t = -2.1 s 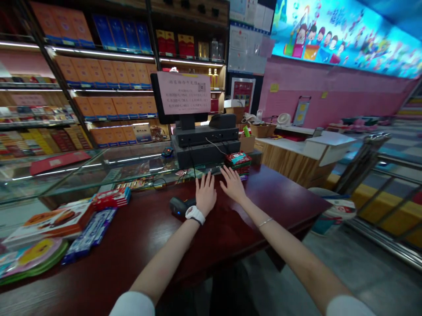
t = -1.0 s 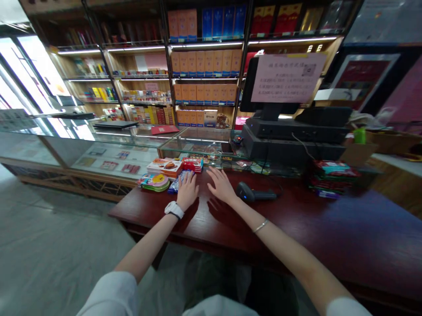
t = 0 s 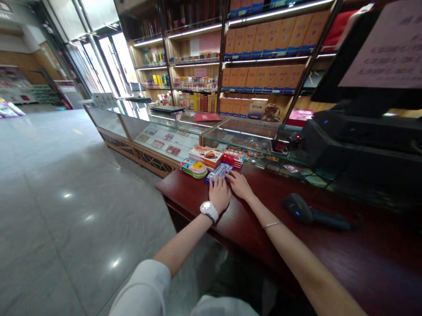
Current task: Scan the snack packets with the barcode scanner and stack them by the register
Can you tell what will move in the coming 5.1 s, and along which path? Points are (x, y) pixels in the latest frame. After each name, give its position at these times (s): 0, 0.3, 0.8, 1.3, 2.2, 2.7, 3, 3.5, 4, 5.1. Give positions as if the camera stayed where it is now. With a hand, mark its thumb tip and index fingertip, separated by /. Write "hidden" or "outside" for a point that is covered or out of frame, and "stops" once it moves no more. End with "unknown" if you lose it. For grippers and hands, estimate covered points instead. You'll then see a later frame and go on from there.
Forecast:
small blue-purple snack packet: hidden hidden hidden (240, 176) (315, 182) (313, 180) (314, 182) (311, 185) (309, 183) (295, 179)
left hand: (229, 189)/(225, 178) (229, 189)/(226, 179) (228, 189)/(227, 184) (234, 180)/(238, 177) (304, 184)/(311, 181) (299, 181)/(303, 177) (302, 181)/(306, 179) (299, 184)/(303, 184) (293, 182)/(297, 182) (283, 179)/(286, 179)
right hand: (232, 181)/(224, 174) (232, 181)/(225, 176) (231, 183)/(228, 182) (245, 177)/(241, 177) (323, 188)/(318, 184) (326, 188)/(321, 185) (322, 189)/(319, 185) (327, 193)/(319, 187) (327, 192)/(334, 178) (307, 218)/(302, 201)

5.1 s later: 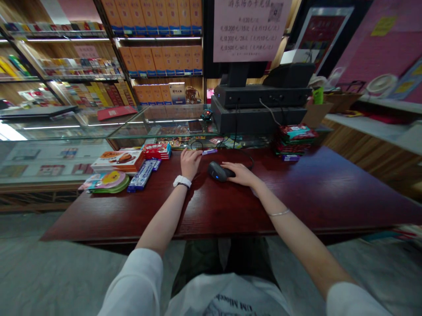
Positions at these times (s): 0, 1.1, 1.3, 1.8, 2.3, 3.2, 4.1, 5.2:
black handheld barcode scanner: (223, 173) (231, 165) (230, 165) (231, 166) (227, 165) (221, 171) (224, 169) (224, 169)
small blue-purple snack packet: (208, 152) (208, 150) (208, 149) (208, 149) (208, 150) (214, 151) (230, 152) (302, 156)
left hand: (200, 155)/(203, 154) (200, 155)/(202, 155) (200, 155)/(202, 156) (200, 155)/(202, 156) (200, 156)/(203, 156) (204, 156)/(207, 156) (221, 153)/(225, 152) (295, 173)/(295, 163)
right hand: (226, 178)/(219, 167) (227, 172)/(228, 166) (228, 172)/(228, 165) (228, 172)/(227, 166) (229, 171)/(226, 160) (228, 176)/(219, 167) (238, 153)/(235, 153) (303, 168)/(299, 161)

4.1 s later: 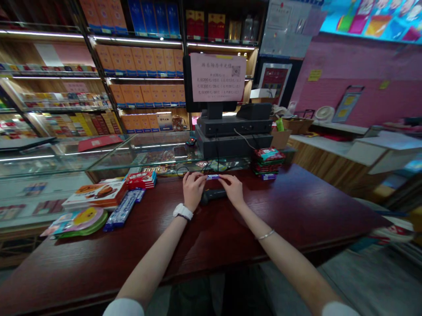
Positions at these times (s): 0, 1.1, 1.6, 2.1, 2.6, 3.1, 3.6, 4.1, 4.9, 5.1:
small blue-purple snack packet: (212, 177) (274, 176) (271, 178) stops
left hand: (205, 179)/(208, 177) (274, 191)/(272, 182) (274, 191)/(273, 183) (272, 192)/(272, 184) (272, 189)/(271, 183) (272, 189)/(270, 182) (262, 192)/(262, 180) (233, 187)/(233, 174) (162, 204)/(162, 193) (150, 206)/(150, 197)
right hand: (221, 178)/(218, 178) (280, 186)/(276, 180) (277, 186)/(274, 181) (278, 186)/(275, 180) (274, 187)/(271, 179) (274, 187)/(272, 178) (273, 186)/(270, 176) (242, 180)/(236, 170) (175, 196)/(166, 187) (162, 201)/(152, 191)

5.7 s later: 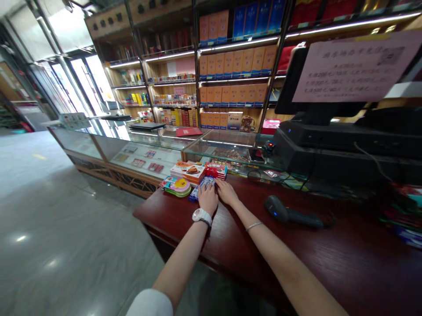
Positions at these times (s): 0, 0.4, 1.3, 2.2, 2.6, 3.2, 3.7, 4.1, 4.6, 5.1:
small blue-purple snack packet: hidden hidden (228, 195) (276, 179) (290, 182) (286, 186) (286, 187) (284, 187) (276, 182) (272, 181)
left hand: (214, 193)/(216, 186) (214, 193)/(215, 184) (224, 196)/(227, 193) (269, 182)/(274, 177) (279, 190)/(286, 182) (277, 188)/(279, 187) (279, 190)/(281, 186) (275, 189)/(279, 188) (266, 184)/(270, 183) (264, 183)/(266, 183)
right hand: (219, 188)/(214, 179) (219, 187)/(214, 180) (236, 198)/(230, 197) (287, 185)/(281, 179) (308, 189)/(298, 187) (302, 191)/(295, 187) (300, 192)/(294, 189) (298, 193)/(292, 190) (302, 204)/(299, 190) (288, 221)/(283, 204)

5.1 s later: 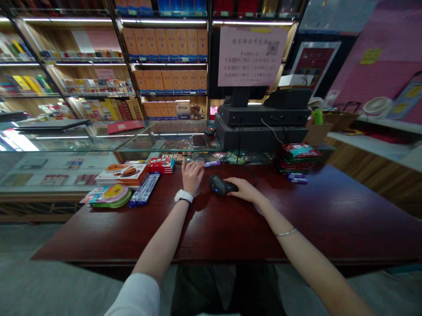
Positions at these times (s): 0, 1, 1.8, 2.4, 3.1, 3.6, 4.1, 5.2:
black handheld barcode scanner: (224, 186) (235, 177) (232, 178) (227, 183) (226, 187) (230, 186) stops
small blue-purple snack packet: (212, 163) (211, 162) (212, 164) (220, 166) (223, 170) (222, 170) (224, 168) (307, 175)
left hand: (203, 167)/(206, 166) (203, 169)/(206, 170) (204, 170)/(207, 172) (210, 170)/(213, 171) (214, 172)/(216, 172) (214, 173)/(217, 173) (215, 171)/(219, 168) (291, 192)/(296, 179)
right hand: (228, 194)/(222, 181) (236, 183)/(233, 175) (233, 184)/(230, 176) (229, 192)/(227, 180) (227, 195)/(226, 183) (229, 182)/(226, 172) (230, 180)/(226, 169) (308, 183)/(300, 179)

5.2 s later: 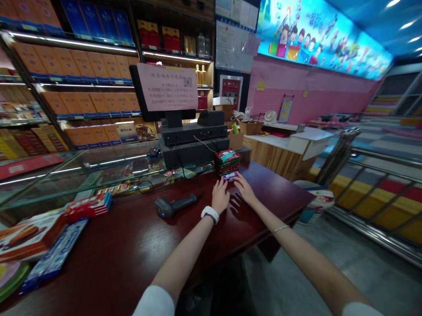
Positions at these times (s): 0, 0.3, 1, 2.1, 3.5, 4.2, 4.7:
left hand: (227, 192)/(228, 180) (235, 190)/(234, 179) (234, 185)/(233, 181) (234, 185)/(232, 180) (175, 204)/(177, 189) (76, 248)/(77, 231) (63, 265)/(60, 249)
right hand: (235, 181)/(231, 180) (239, 180)/(236, 180) (237, 185)/(235, 180) (238, 185)/(236, 178) (191, 197)/(186, 183) (110, 238)/(95, 224) (84, 247)/(66, 238)

